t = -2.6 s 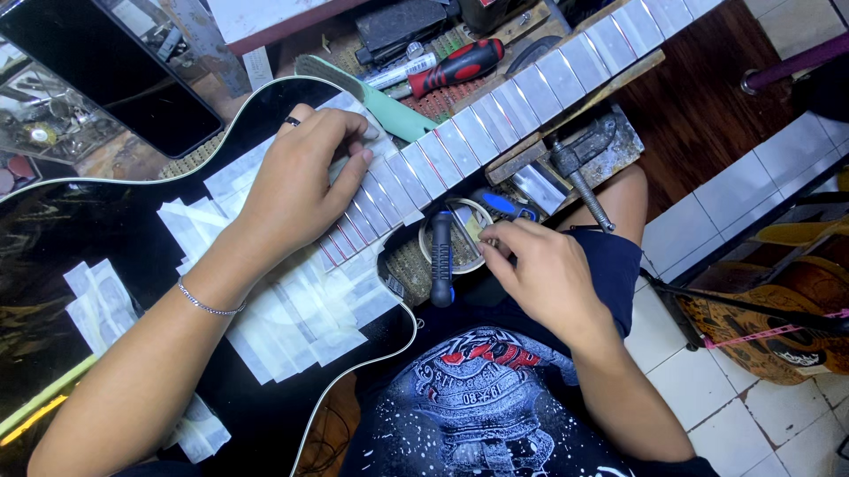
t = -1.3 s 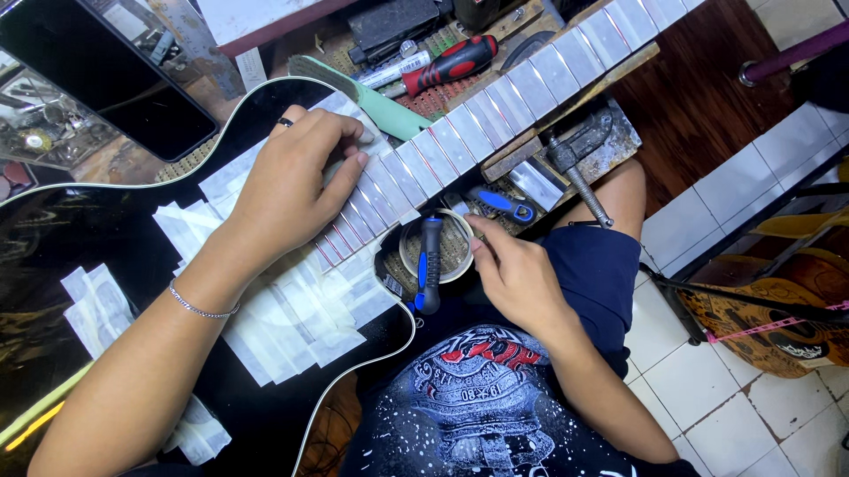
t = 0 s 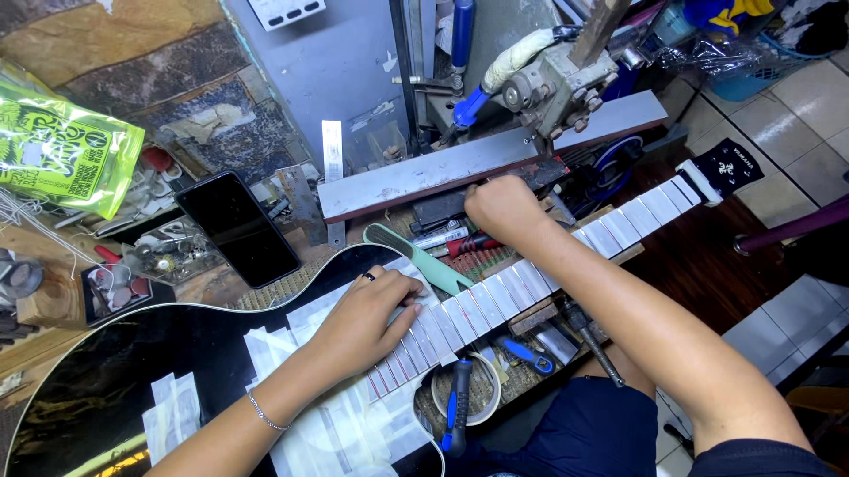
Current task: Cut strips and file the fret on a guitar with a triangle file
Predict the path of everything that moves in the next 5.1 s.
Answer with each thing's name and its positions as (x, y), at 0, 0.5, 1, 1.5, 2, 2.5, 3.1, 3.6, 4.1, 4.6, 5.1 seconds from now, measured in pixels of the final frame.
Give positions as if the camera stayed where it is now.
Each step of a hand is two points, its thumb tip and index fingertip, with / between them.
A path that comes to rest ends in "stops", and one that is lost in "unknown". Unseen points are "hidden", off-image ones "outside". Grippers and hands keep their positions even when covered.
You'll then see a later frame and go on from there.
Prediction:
flat snap-off cutter blade: hidden hidden hidden (453, 198) (439, 221) (453, 277) (488, 293) (455, 366) (464, 327) (449, 339) (446, 335)
left hand: (415, 312)/(418, 300) (416, 307)/(420, 296) (415, 308)/(419, 295) (415, 308)/(419, 295) (412, 300)/(420, 280) (417, 302)/(400, 260) (449, 341)/(433, 281) (443, 334)/(439, 291) (415, 304)/(416, 271) (412, 313)/(414, 280) (412, 314)/(413, 278)
right hand: (482, 201)/(483, 199) (482, 202)/(482, 202) (484, 201)/(479, 200) (468, 208)/(465, 211) (444, 234)/(459, 237) (497, 256)/(493, 260) (486, 295)/(479, 304) (465, 359)/(453, 350) (475, 354)/(467, 323) (466, 367)/(461, 337) (464, 365)/(455, 332)

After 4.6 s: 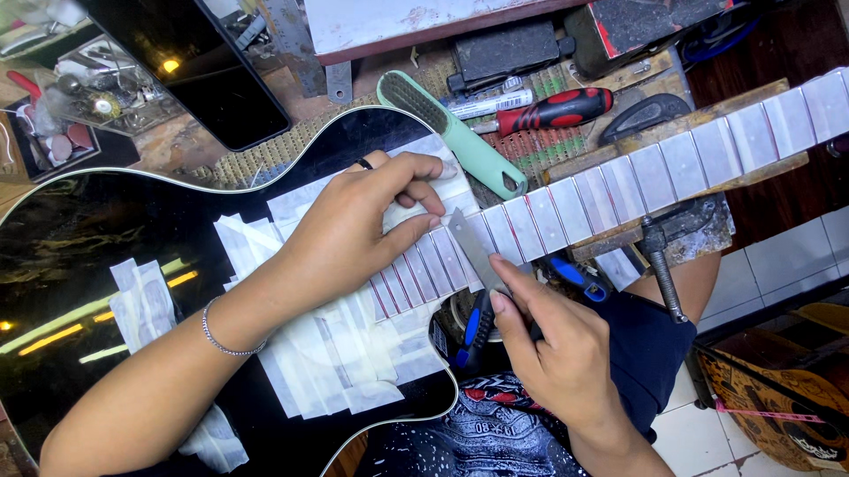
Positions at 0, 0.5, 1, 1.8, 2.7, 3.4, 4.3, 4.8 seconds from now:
flat snap-off cutter blade: (482, 262) (479, 258) (479, 256) (502, 323) (477, 256) (539, 339) (521, 305) (476, 254)
left hand: (435, 223)/(443, 177) (435, 223)/(442, 173) (434, 222)/(442, 177) (434, 222)/(442, 177) (435, 223)/(443, 177) (470, 306)/(498, 252) (414, 158)/(418, 116) (392, 174)/(424, 138)
right hand: (499, 302)/(498, 262) (497, 299)/(492, 257) (501, 299)/(494, 255) (527, 368)/(517, 324) (500, 296)/(493, 256) (568, 382)/(560, 337) (527, 340)/(535, 301) (496, 295)/(489, 264)

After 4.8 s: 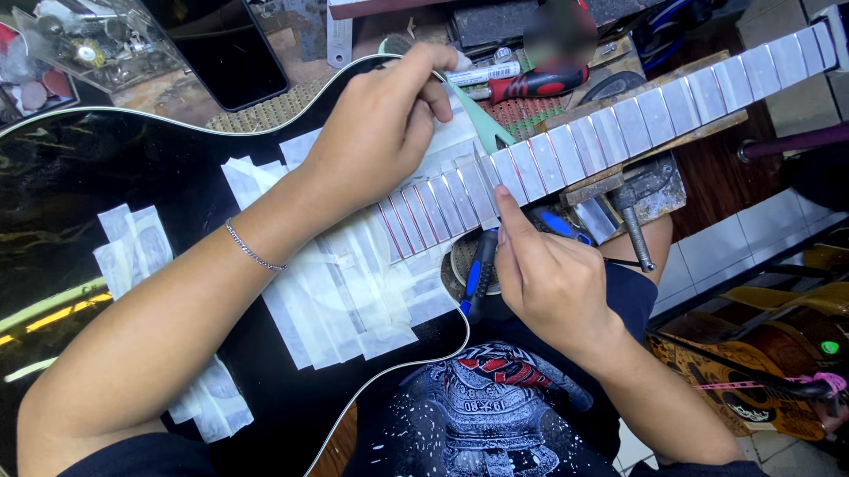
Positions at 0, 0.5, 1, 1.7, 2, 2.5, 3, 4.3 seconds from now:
flat snap-off cutter blade: (491, 188) (478, 188) (470, 186) (480, 196) (496, 227) (553, 272) (573, 283) (585, 287)
thin strip of masking tape: hidden hidden hidden hidden hidden hidden (540, 220) (403, 25)
left hand: (415, 109)/(452, 68) (447, 143)/(472, 112) (444, 141)/(472, 118) (444, 142)/(471, 119) (447, 131)/(471, 114) (508, 218)/(515, 181) (492, 216)/(531, 217) (407, 37)/(417, 14)
right hand: (507, 230)/(506, 193) (501, 234)/(489, 196) (495, 234)/(475, 197) (505, 254)/(484, 209) (514, 289)/(504, 249) (566, 328)/(564, 289) (577, 329)/(580, 291) (592, 323)/(592, 284)

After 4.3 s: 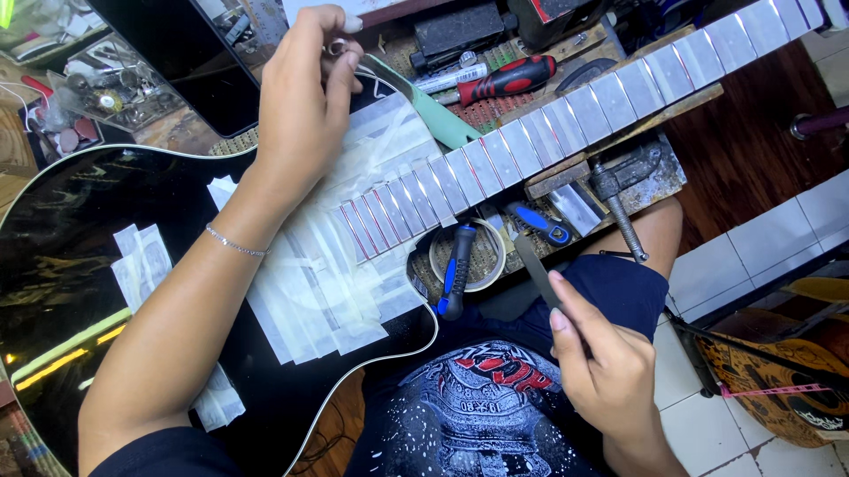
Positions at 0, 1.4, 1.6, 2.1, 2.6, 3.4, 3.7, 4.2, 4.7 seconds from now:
flat snap-off cutter blade: (541, 281) outside (549, 6) outside outside outside outside outside hidden
triangle file with blue and black handle: (459, 254) (459, 254) (459, 254) (459, 254) (459, 254) (459, 254) (459, 254) (484, 257) (574, 324)
thin strip of masking tape: (337, 49) (384, 123) (389, 135) (382, 115) (377, 95) (366, 87) (354, 83) hidden hidden
left hand: (344, 58)/(346, 38) (403, 142)/(410, 104) (414, 151)/(409, 108) (401, 133)/(397, 80) (380, 109)/(381, 75) (375, 91)/(367, 92) (357, 88)/(371, 74) (407, 122)/(373, 131) (447, 242)/(462, 221)
right hand: (558, 318)/(556, 279) outside outside/(587, 2) outside (447, 166)/(424, 168) (442, 230)/(417, 177) (472, 238)/(466, 216) (464, 308)/(464, 278) (626, 392)/(597, 352)

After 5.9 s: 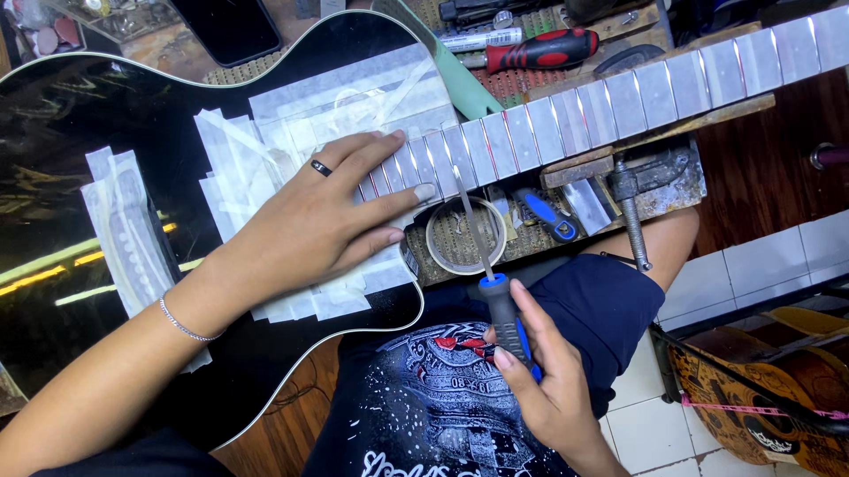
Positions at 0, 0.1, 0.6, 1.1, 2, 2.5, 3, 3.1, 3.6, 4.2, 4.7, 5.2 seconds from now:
triangle file with blue and black handle: (491, 276) (482, 276) (477, 286) (480, 291) (480, 286) (475, 284) (474, 285) (472, 282) stops
right hand: (501, 351)/(516, 284) (496, 354)/(509, 287) (486, 364)/(500, 302) (491, 364)/(503, 305) (492, 358)/(502, 299) (487, 358)/(496, 297) (486, 357)/(497, 295) stops

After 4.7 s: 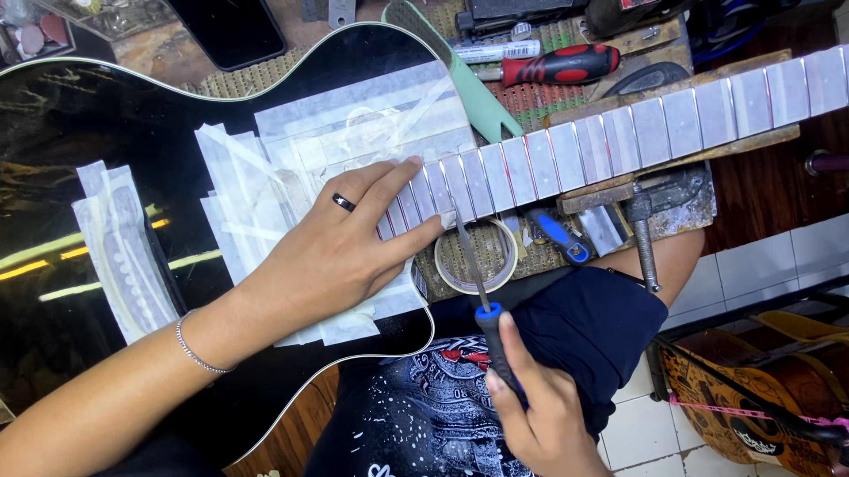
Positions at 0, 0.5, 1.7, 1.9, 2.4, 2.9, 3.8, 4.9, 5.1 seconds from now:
triangle file with blue and black handle: (486, 305) (485, 304) (475, 265) (487, 311) (485, 300) (478, 267) (471, 295) (467, 258) (478, 295)
left hand: (410, 245)/(432, 218) (409, 248)/(433, 215) (416, 241)/(428, 213) (408, 249)/(433, 219) (413, 240)/(433, 215) (412, 234)/(431, 201) (419, 236)/(429, 216) stops
right hand: (492, 382)/(506, 318) (494, 381)/(504, 317) (492, 340)/(499, 274) (498, 388)/(510, 322) (511, 369)/(505, 301) (506, 338)/(498, 271) (476, 366)/(488, 318) (468, 330)/(481, 278) (480, 368)/(494, 318)

